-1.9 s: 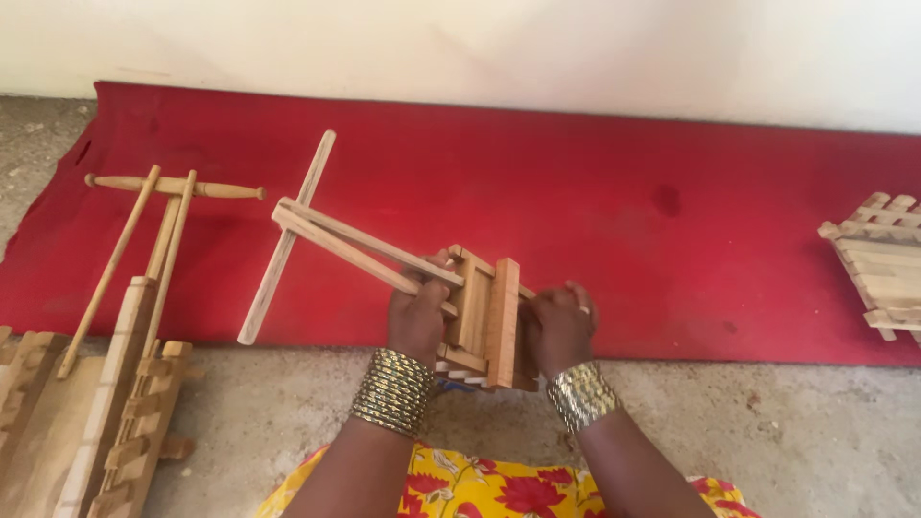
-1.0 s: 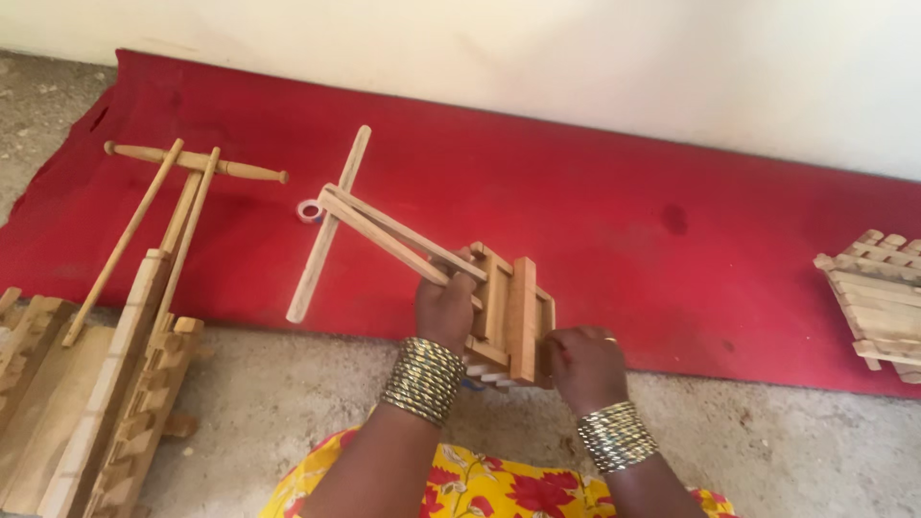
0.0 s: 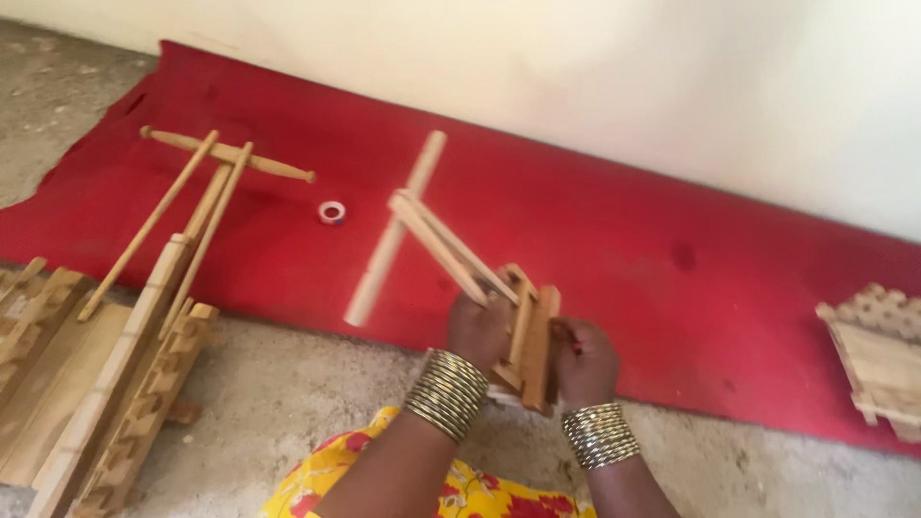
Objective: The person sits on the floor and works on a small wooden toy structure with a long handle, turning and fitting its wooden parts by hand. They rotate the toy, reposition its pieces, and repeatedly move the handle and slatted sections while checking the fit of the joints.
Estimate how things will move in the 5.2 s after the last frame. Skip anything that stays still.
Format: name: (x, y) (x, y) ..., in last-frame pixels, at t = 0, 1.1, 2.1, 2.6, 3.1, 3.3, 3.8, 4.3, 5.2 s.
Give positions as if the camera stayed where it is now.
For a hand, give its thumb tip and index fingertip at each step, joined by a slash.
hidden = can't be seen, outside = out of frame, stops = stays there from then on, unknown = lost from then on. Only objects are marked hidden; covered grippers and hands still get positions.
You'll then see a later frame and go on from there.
small wooden toy cart with T-shaped handle: (518, 322) (525, 320) (518, 309) (515, 307) (520, 303) (528, 296) (524, 303) stops
left hand: (505, 287)/(519, 289) (510, 293)/(523, 276) (499, 303)/(517, 285) (501, 289)/(511, 274) (525, 295)/(537, 275) (519, 292)/(542, 280) (501, 279)/(538, 266) (516, 286)/(551, 311) (512, 278)/(560, 299)
right hand: (559, 327)/(555, 323) (565, 354)/(562, 336) (535, 349)/(526, 329) (527, 359)/(512, 345) (550, 308)/(541, 291) (545, 302)/(537, 286) (544, 309)/(531, 296) (535, 261)/(529, 250) (519, 275)/(515, 259)

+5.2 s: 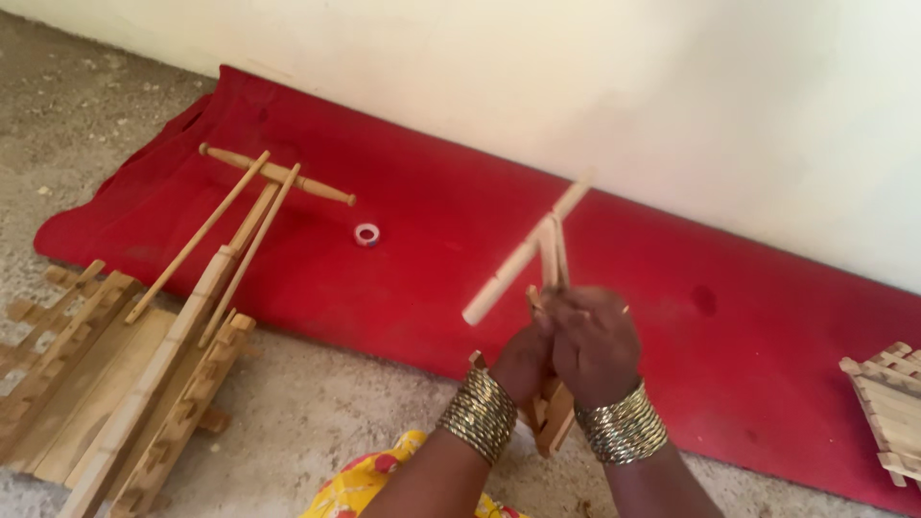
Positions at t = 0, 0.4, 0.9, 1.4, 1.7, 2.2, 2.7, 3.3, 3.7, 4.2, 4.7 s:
small wooden toy cart with T-shaped handle: (547, 338) (567, 345) (547, 337) (542, 342) (548, 349) (536, 328) (533, 330) (548, 338) (546, 342) (553, 345) (542, 344)
left hand: (538, 310)/(583, 334) (561, 327)/(589, 329) (554, 321)/(564, 313) (535, 312)/(543, 302) (549, 319)/(560, 313) (502, 292)/(526, 292) (500, 291)/(524, 292) (533, 299)/(549, 299) (533, 303)/(548, 304) (543, 309)/(554, 309) (523, 299)/(537, 296)
right hand: (549, 308)/(547, 292) (585, 280)/(581, 268) (572, 362)/(567, 348) (575, 351)/(560, 332) (573, 360)/(564, 341) (549, 391)/(540, 378) (551, 393)/(537, 380) (567, 412)/(556, 396) (566, 358)/(560, 338) (565, 400)/(569, 357) (565, 418)/(573, 361)

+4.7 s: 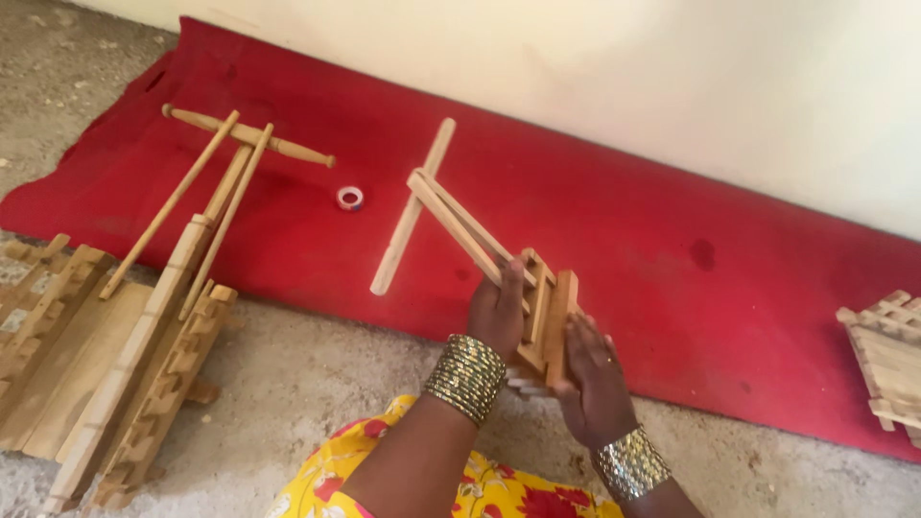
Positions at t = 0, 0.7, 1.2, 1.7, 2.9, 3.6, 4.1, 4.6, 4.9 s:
small wooden toy cart with T-shaped handle: (535, 305) (528, 304) (534, 305) (533, 314) (521, 308) (519, 305) (521, 314) (504, 311) (533, 325)
left hand: (515, 260)/(530, 257) (503, 259)/(521, 263) (514, 267)/(526, 265) (535, 297)/(532, 281) (518, 282)/(519, 268) (510, 281)/(507, 267) (523, 296)/(520, 276) (503, 286)/(503, 269) (541, 317)/(543, 293)
right hand: (559, 377)/(567, 321) (563, 361)/(563, 307) (555, 340)/(564, 298) (564, 326)/(564, 286) (599, 342)/(544, 321) (583, 337)/(579, 320) (557, 341)/(554, 329) (549, 344)/(545, 333) (586, 310)/(584, 301)

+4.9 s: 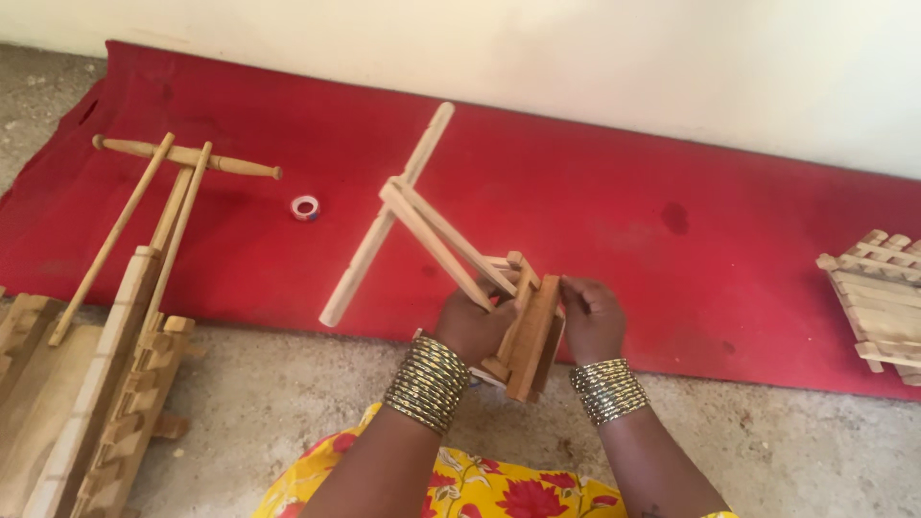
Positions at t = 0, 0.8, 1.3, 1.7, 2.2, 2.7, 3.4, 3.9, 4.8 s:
small wooden toy cart with T-shaped handle: (514, 312) (519, 302) (517, 296) (514, 294) (530, 304) (521, 299) (516, 292) (492, 292) (468, 299)
left hand: (519, 304)/(519, 279) (523, 300)/(524, 276) (518, 285)/(516, 266) (510, 279)/(508, 263) (537, 297)/(537, 278) (522, 288)/(523, 270) (511, 279)/(509, 262) (478, 271)/(484, 270) (451, 280)/(442, 269)
right hand: (565, 290)/(563, 281) (565, 286)/(556, 273) (563, 262)/(554, 256) (564, 356)/(544, 340) (561, 304)/(557, 296) (542, 294)/(538, 286) (532, 347)/(517, 332) (528, 342)/(516, 329) (539, 343)/(535, 330)

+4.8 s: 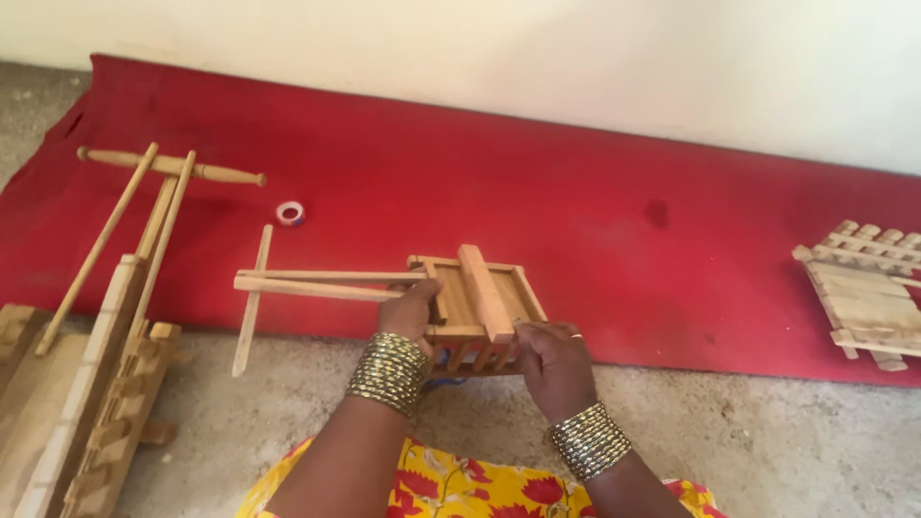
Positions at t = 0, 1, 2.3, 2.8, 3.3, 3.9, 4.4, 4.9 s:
small wooden toy cart with T-shaped handle: (455, 299) (482, 304) (455, 300) (454, 296) (475, 302) (501, 298) (519, 290) (492, 294)
left hand: (437, 281)/(429, 270) (488, 304)/(478, 276) (450, 293)/(444, 270) (445, 288)/(437, 265) (473, 294)/(464, 266) (515, 299)/(504, 267) (525, 294)/(514, 278) (487, 279)/(477, 259)
right hand: (525, 340)/(521, 328) (532, 316)/(530, 309) (553, 297)/(551, 290) (496, 337)/(487, 325) (518, 341)/(508, 324) (539, 339)/(527, 325) (530, 310)/(532, 298) (549, 340)/(543, 336)

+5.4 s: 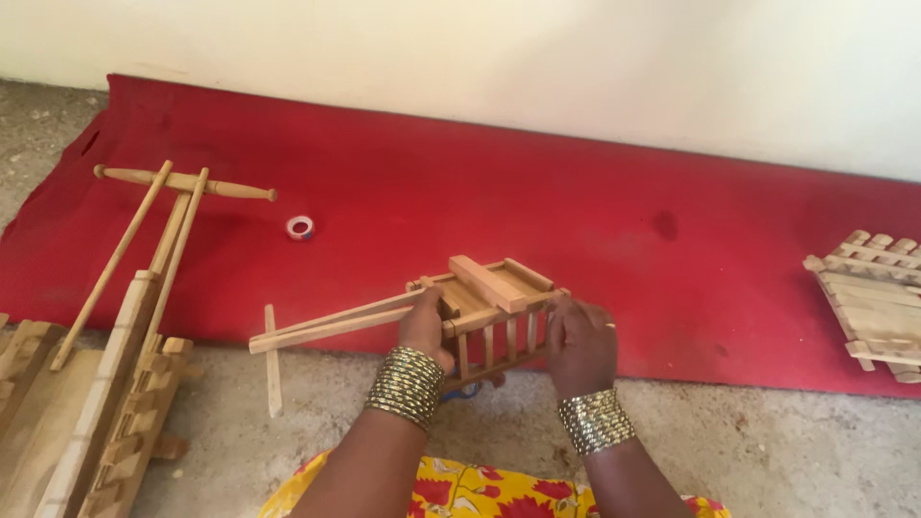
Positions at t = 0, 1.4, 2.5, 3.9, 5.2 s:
small wooden toy cart with T-shaped handle: (469, 314) (486, 312) (496, 310) (482, 318) (515, 296)
left hand: (436, 287)/(447, 296) (452, 287)/(474, 288) (465, 289)/(484, 295) (449, 290)/(466, 295) (451, 292)/(459, 285)
right hand: (556, 312)/(553, 297) (529, 322)/(524, 311) (525, 376)/(516, 360) (536, 369)/(529, 361) (591, 337)/(596, 311)

